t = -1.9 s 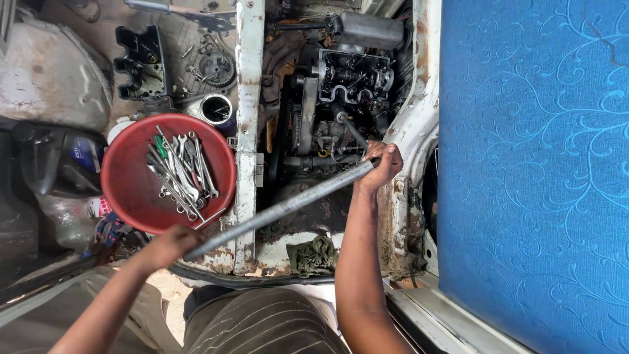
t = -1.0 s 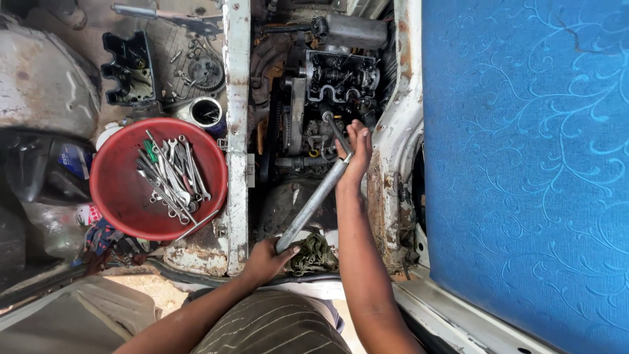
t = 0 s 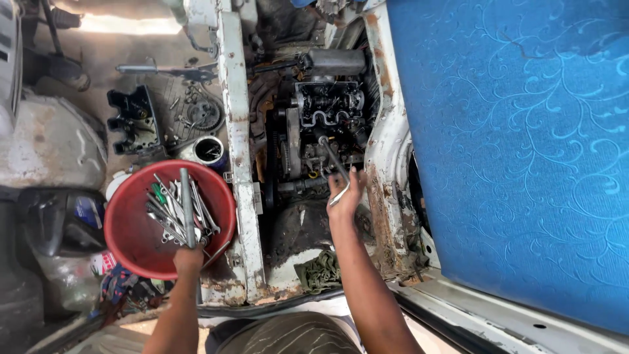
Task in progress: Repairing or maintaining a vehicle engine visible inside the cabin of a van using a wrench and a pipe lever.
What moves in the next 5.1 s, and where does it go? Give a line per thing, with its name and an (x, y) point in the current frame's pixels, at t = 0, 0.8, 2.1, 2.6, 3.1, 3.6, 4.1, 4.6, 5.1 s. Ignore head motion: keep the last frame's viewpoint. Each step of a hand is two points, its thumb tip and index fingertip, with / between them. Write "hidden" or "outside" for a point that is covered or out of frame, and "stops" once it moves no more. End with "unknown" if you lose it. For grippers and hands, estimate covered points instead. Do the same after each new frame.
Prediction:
L-shaped socket wrench: (338, 166) (333, 167) (333, 162) (335, 161) (335, 164) (334, 166) (334, 162) (345, 179) (335, 179)
left hand: (202, 242)/(192, 250) (204, 235)/(192, 237) (349, 199)/(363, 189) (357, 198)/(362, 190) (357, 203)/(364, 194) (360, 201)/(367, 192) (372, 199)/(368, 194) (357, 158)/(358, 158) (331, 133)/(340, 144)
right hand: (352, 170)/(360, 165) (328, 196)/(337, 166) (383, 188)/(367, 177) (377, 188)/(367, 176) (377, 181)/(371, 177) (373, 186)/(368, 183) (382, 196)/(372, 183) (378, 191)/(365, 183) (380, 183)/(367, 195)

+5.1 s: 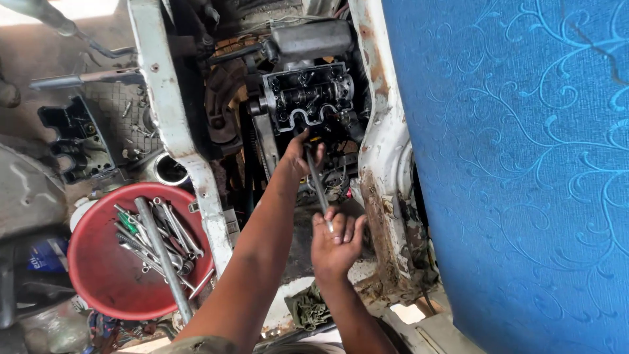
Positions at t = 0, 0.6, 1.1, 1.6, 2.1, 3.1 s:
L-shaped socket wrench: (318, 187) (314, 218) (270, 308) (221, 314) (194, 286) (194, 294)
dark green rag: (310, 309) (310, 309) (310, 309) (310, 309) (302, 307) (288, 303)
left hand: (305, 129)/(319, 142) (298, 157)/(302, 170) (222, 264)/(235, 277) (172, 296)/(189, 292) (145, 292)/(174, 276) (165, 322)/(177, 314)
right hand: (366, 215)/(349, 237) (373, 262)/(352, 286) outside outside (184, 353)/(199, 347) (279, 346)/(271, 321)

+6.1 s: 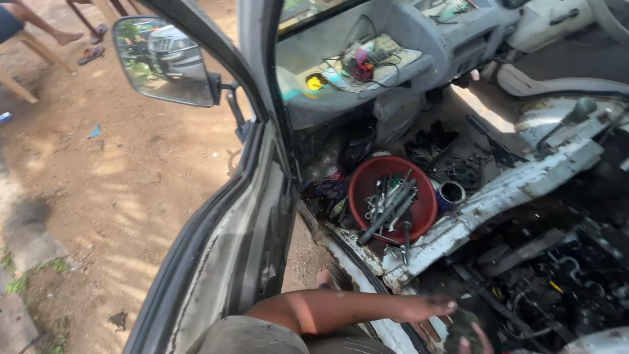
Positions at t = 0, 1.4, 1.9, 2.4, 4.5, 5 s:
left hand: (453, 306)/(453, 301) (559, 273)/(556, 278) (563, 259)/(542, 254) (569, 256)/(551, 253) (561, 256)/(543, 251) unknown

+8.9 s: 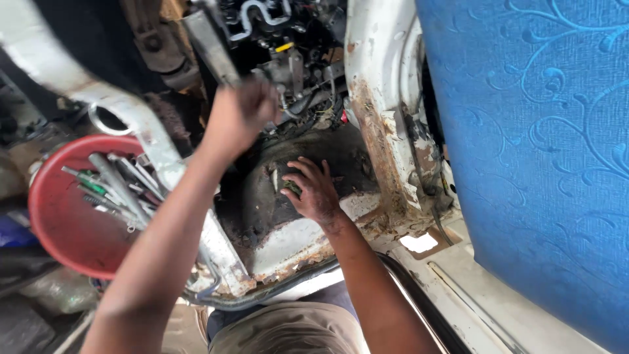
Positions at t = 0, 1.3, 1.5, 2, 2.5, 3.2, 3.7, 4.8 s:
dark green rag: (294, 186) (321, 346) (306, 334) (266, 269) (293, 197) (291, 175) (288, 174) (291, 169)
left hand: (267, 98)/(272, 99) (332, 336)/(333, 298) (299, 292)/(305, 279) (269, 276)/(273, 266) (251, 260)/(243, 237) (278, 59)/(269, 61) (278, 60)/(269, 66) (281, 44)/(265, 60)
right hand: (283, 193)/(287, 179) outside outside/(282, 344) (283, 325)/(269, 303) (287, 205)/(282, 195) (283, 175)/(284, 164) stops

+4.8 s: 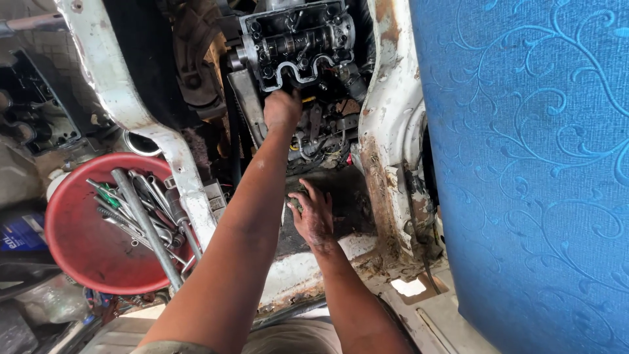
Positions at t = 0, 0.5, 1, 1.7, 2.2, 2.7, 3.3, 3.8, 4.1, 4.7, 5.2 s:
left hand: (298, 89)/(282, 99) (294, 89)/(282, 100) (292, 87)/(295, 99) (296, 87)/(297, 107) (302, 86)/(296, 105) (299, 86)/(289, 99) (301, 90)/(285, 99) (299, 87)/(288, 98) stops

